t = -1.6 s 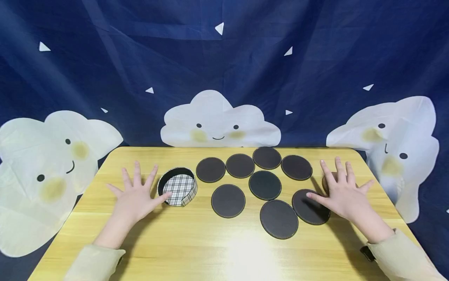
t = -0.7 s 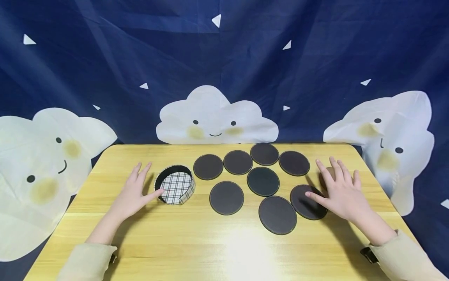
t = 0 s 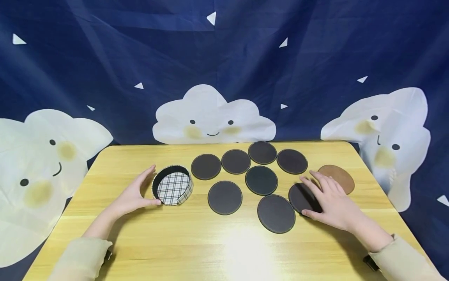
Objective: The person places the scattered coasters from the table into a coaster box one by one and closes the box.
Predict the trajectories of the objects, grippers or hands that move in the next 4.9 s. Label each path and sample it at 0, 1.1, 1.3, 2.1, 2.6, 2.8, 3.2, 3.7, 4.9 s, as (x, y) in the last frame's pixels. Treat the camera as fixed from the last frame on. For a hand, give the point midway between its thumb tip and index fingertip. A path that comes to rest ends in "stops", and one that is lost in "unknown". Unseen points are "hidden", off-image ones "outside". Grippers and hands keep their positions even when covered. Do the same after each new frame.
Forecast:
dark round leather coaster: (307, 200) (305, 199) (305, 197) (285, 177) (261, 171) (252, 169) (225, 166) (192, 167) (167, 184)
right hand: (301, 196) (295, 200) (296, 199) (277, 179) (253, 172) (244, 171) (217, 169) (185, 171) (157, 190)

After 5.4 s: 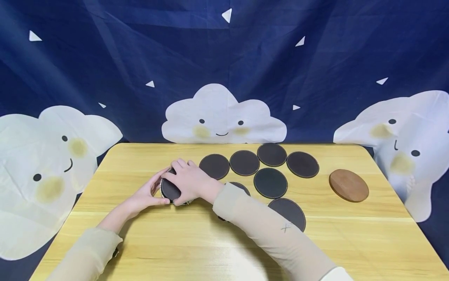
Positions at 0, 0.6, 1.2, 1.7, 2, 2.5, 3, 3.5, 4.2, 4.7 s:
right hand: (166, 190) (167, 191) (167, 190) (175, 179) (185, 169) (197, 168) (200, 170) (200, 171) (202, 171) (201, 166)

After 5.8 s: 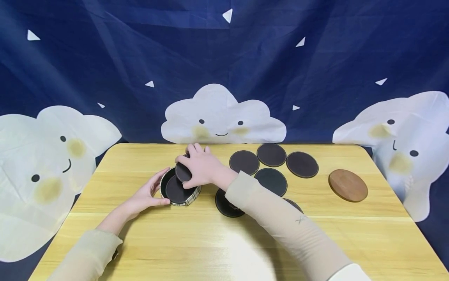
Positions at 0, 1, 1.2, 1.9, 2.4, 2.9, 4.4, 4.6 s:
dark round leather coaster: (189, 169) (175, 182) (174, 183) (174, 185) (174, 186) (176, 187) (181, 187) (181, 187)
right hand: (178, 173) (165, 186) (164, 188) (163, 190) (165, 191) (166, 191) (208, 196) (214, 199)

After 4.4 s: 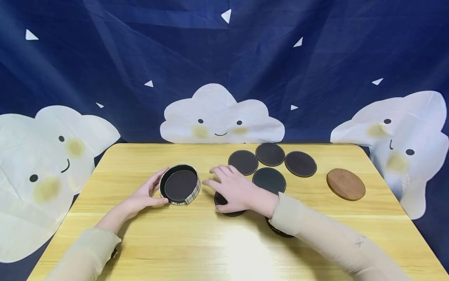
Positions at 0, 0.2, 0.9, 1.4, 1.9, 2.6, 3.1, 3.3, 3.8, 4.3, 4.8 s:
dark round leather coaster: (229, 201) (229, 201) (229, 201) (231, 200) (231, 196) (218, 180) (199, 176) (191, 175) (179, 178) (175, 182) (175, 183)
right hand: (207, 195) (213, 199) (219, 205) (219, 206) (218, 203) (205, 187) (186, 183) (179, 183) (167, 183) (163, 187) (166, 188)

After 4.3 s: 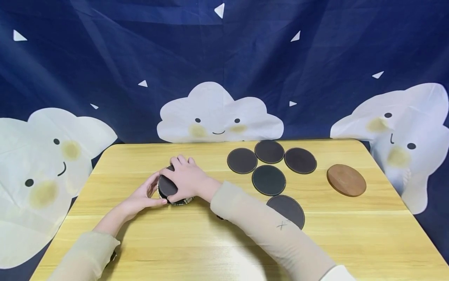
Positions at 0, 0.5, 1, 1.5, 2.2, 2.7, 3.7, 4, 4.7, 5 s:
right hand: (162, 187) (164, 189) (165, 190) (166, 191) (184, 190) (208, 191) (251, 205) (259, 210) (270, 218) (271, 219)

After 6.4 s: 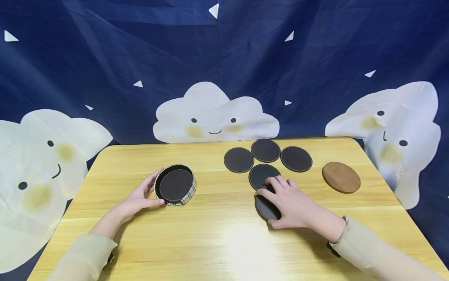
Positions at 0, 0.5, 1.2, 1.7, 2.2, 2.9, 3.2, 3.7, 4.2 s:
dark round leather coaster: (272, 205) (258, 194) (244, 187) (227, 183) (206, 180) (180, 178) (175, 179) (171, 182) (170, 184)
right hand: (262, 208) (249, 198) (235, 191) (218, 188) (196, 187) (170, 185) (164, 185) (161, 187) (160, 188)

